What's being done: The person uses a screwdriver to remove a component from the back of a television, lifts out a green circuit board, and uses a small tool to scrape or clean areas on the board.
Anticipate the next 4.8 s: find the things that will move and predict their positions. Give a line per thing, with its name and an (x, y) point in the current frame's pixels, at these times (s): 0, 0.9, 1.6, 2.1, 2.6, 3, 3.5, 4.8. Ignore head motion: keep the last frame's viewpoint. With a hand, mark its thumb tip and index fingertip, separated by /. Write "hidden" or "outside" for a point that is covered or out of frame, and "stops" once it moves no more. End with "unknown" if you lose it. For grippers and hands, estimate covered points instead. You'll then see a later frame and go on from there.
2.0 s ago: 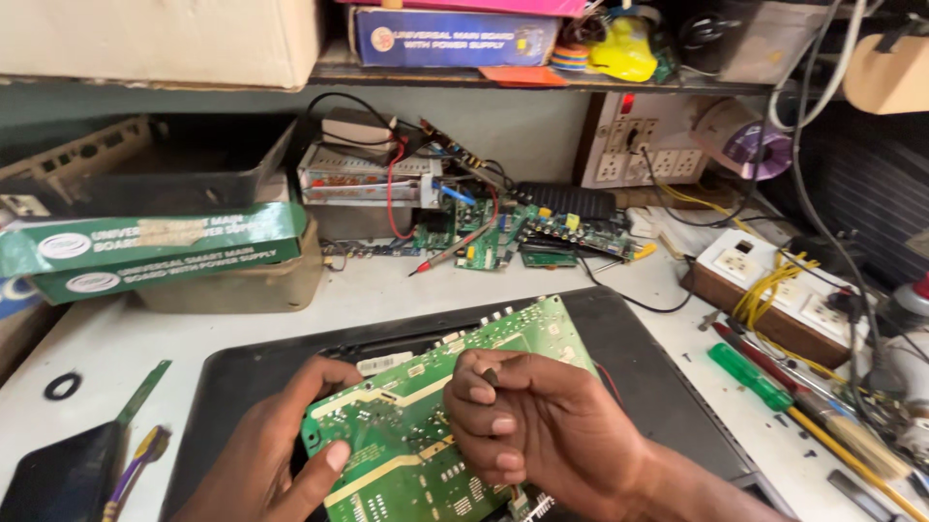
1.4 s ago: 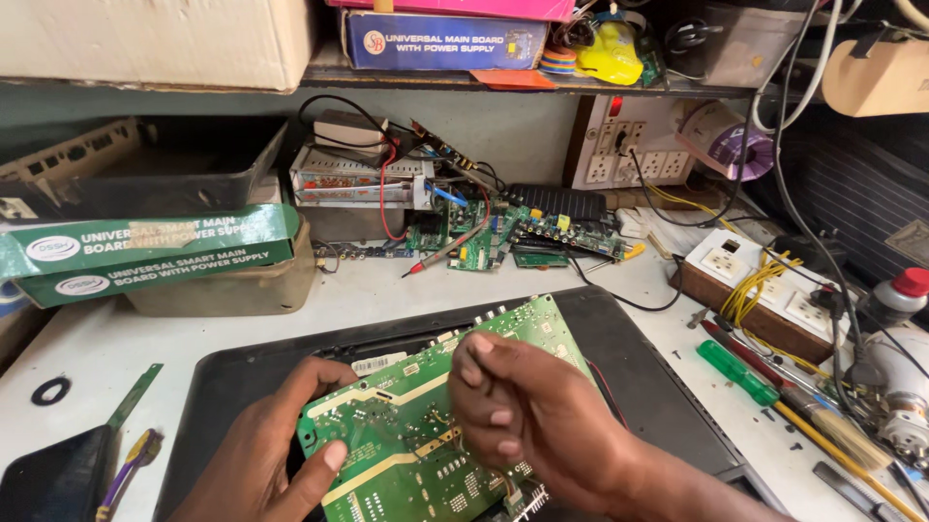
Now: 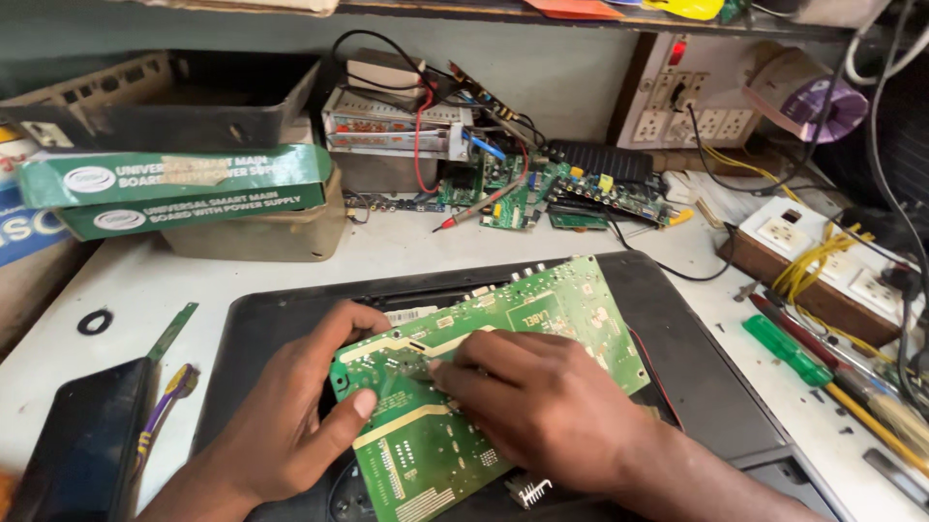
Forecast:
right hand: (472, 415)/(440, 372) (477, 429)/(455, 382) (481, 436)/(463, 398) (487, 432)/(480, 399) (483, 418)/(478, 391) (477, 423)/(473, 393) (473, 419)/(468, 392) (495, 423)/(490, 398)

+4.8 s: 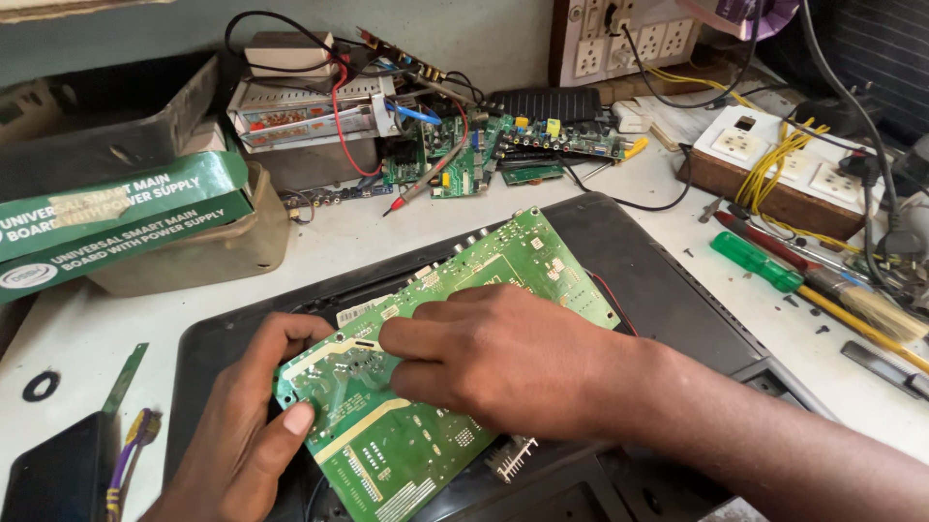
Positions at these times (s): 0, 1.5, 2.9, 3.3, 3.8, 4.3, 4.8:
small metal scraping blade: hidden hidden (367, 347) (361, 360) (355, 367) (353, 358) (358, 375)
left hand: (307, 404)/(330, 342) (307, 403)/(328, 334) (305, 403)/(322, 339) (304, 415)/(324, 340) (302, 413)/(325, 342) (304, 418)/(323, 341) (307, 428)/(323, 345)
right hand: (439, 406)/(429, 381) (446, 398)/(443, 374) (403, 370)/(389, 346) (395, 382)/(381, 364) (398, 392)/(379, 370) (395, 386)/(377, 366) (394, 397)/(379, 382)

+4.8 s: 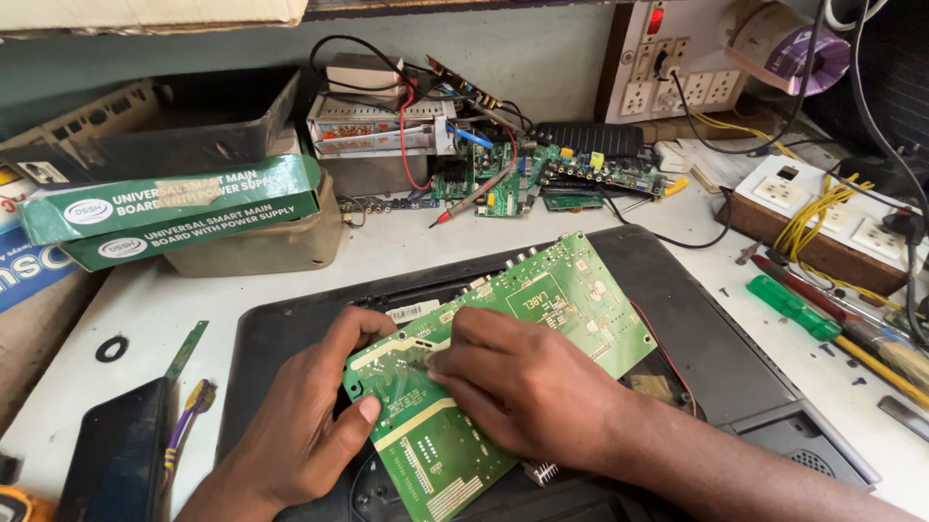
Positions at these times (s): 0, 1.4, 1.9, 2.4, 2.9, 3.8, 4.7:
small metal scraping blade: (421, 364) hidden hidden hidden hidden hidden (528, 328)
left hand: (373, 406)/(386, 336) (377, 392)/(383, 339) (389, 395)/(397, 355) (393, 388)/(395, 358) (390, 393)/(396, 358) (351, 405)/(403, 351) (336, 376)/(385, 331)
right hand: (451, 387)/(440, 372) (536, 422)/(580, 397) (554, 358)/(599, 384) (543, 332)/(596, 367) (582, 398)/(631, 391) (592, 342)/(612, 368) (564, 366)/(545, 343)

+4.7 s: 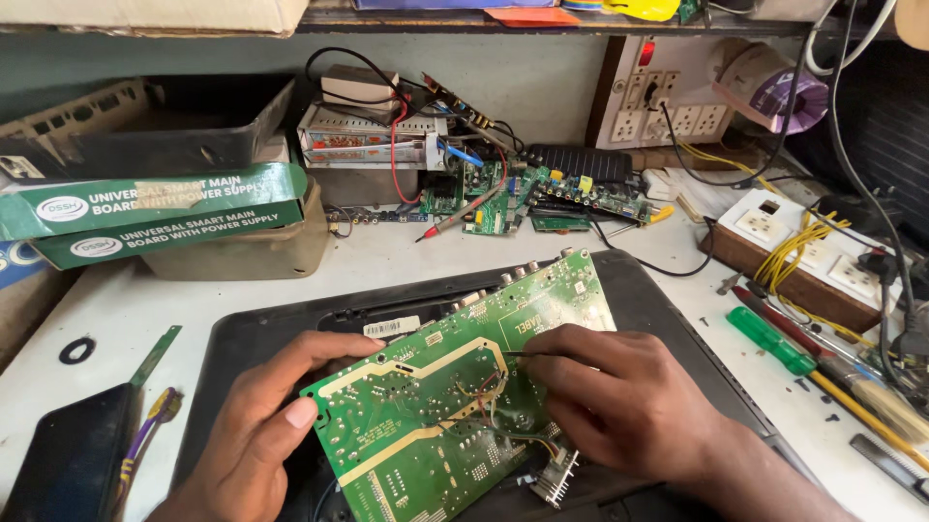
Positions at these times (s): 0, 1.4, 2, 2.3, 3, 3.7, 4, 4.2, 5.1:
large green circuit board: (464, 387) (465, 395) (466, 397) (468, 398) (450, 415) (468, 401) (476, 396) (475, 397) (485, 392)
small metal scraping blade: (517, 355) (525, 344) (521, 348) (521, 351) (484, 404) (446, 459) (435, 459) stops
left hand: (315, 398)/(370, 351) (336, 462)/(373, 349) (337, 452)/(373, 350) (340, 455)/(374, 348) (345, 455)/(371, 358) (330, 465)/(371, 349) (346, 488)/(378, 346) (370, 513)/(381, 348) (354, 487)/(382, 342)
right hand: (551, 396)/(534, 372) (549, 366)/(536, 338) (545, 364)/(533, 342) (542, 367)/(530, 347) (482, 451)/(491, 467) (470, 483)/(469, 450) (461, 498)/(454, 458) (460, 504)/(453, 462) (456, 519)/(450, 480)

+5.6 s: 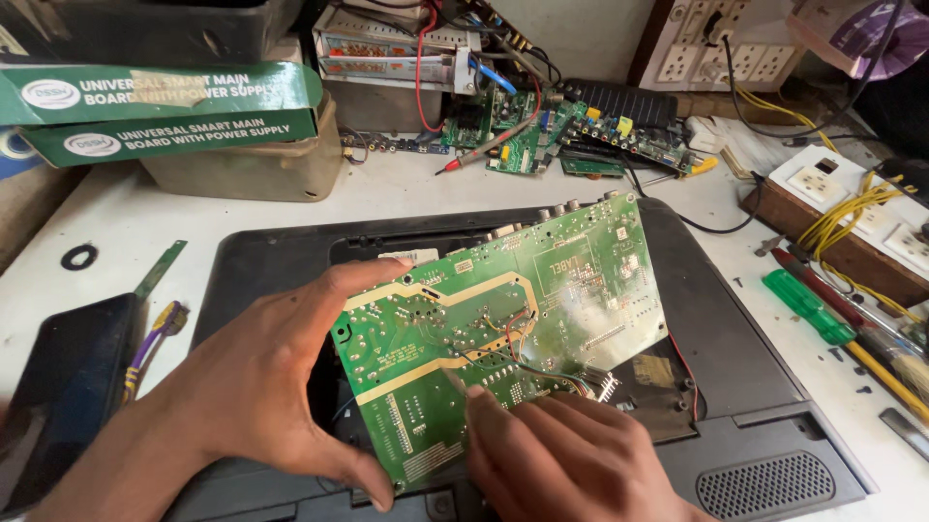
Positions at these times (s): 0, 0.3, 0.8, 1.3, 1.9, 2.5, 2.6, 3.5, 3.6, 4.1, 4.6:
large green circuit board: (502, 331) (505, 333) (508, 350) (503, 337) (507, 336) (508, 336) (510, 336) (510, 341) (508, 342) (498, 347) (501, 350)
small metal scraping blade: (459, 383) (484, 384) (477, 390) (493, 372) (460, 389) hidden hidden hidden hidden hidden (512, 362)
left hand: (382, 509)/(396, 265) (393, 478)/(394, 276) (403, 486)/(422, 288) (399, 481)/(423, 364) (402, 481)/(418, 357) (404, 490)/(415, 360) (405, 484)/(415, 356) (402, 480)/(401, 357) (403, 480)/(403, 353) (411, 487)/(403, 346) (413, 485)/(406, 336)
right hand: (483, 427)/(481, 395) (504, 403)/(507, 378) (496, 405)/(497, 387) (516, 395)/(518, 379) (483, 406)/(494, 395) (481, 413)/(493, 411) (470, 425)/(487, 425) (484, 406)/(495, 398) (463, 430)/(477, 425) (472, 447)/(497, 421) (534, 421)/(533, 361)

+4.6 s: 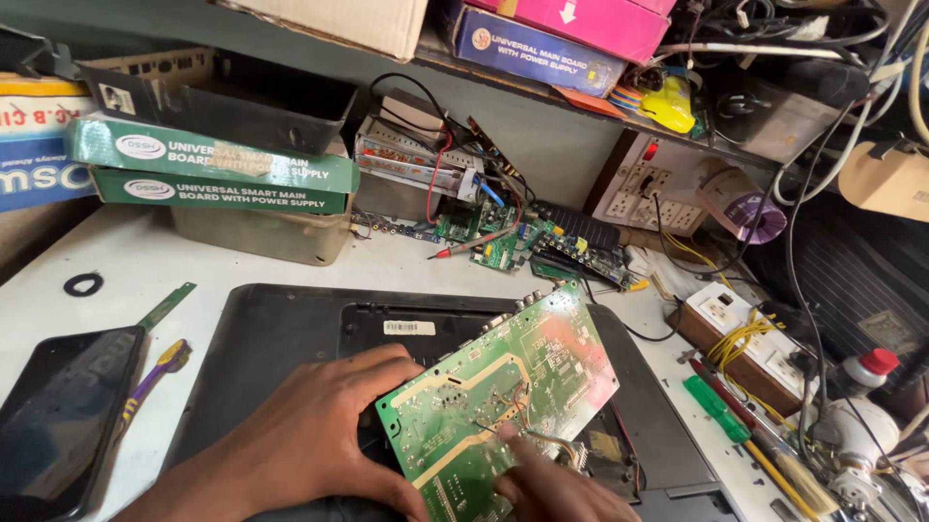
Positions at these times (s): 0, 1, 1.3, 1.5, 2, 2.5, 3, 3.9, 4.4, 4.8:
small metal scraping blade: (491, 426) (469, 463) (456, 477) (476, 451) (487, 438) hidden hidden (542, 453) (553, 447) (562, 443)
left hand: (420, 521)/(417, 389) (419, 518)/(410, 391) (421, 520)/(414, 385) (416, 520)/(409, 390) (417, 520)/(410, 386) (418, 520)/(412, 385) (420, 519)/(413, 372) outside/(414, 386) outside/(399, 379) outside/(398, 382)
right hand: (505, 483)/(510, 426) (485, 496)/(492, 479) (476, 497)/(465, 487) (495, 497)/(499, 477) (503, 487)/(510, 456) (483, 502)/(486, 488) (482, 520)/(470, 489) (542, 466)/(568, 467) outside (519, 491)/(521, 467)

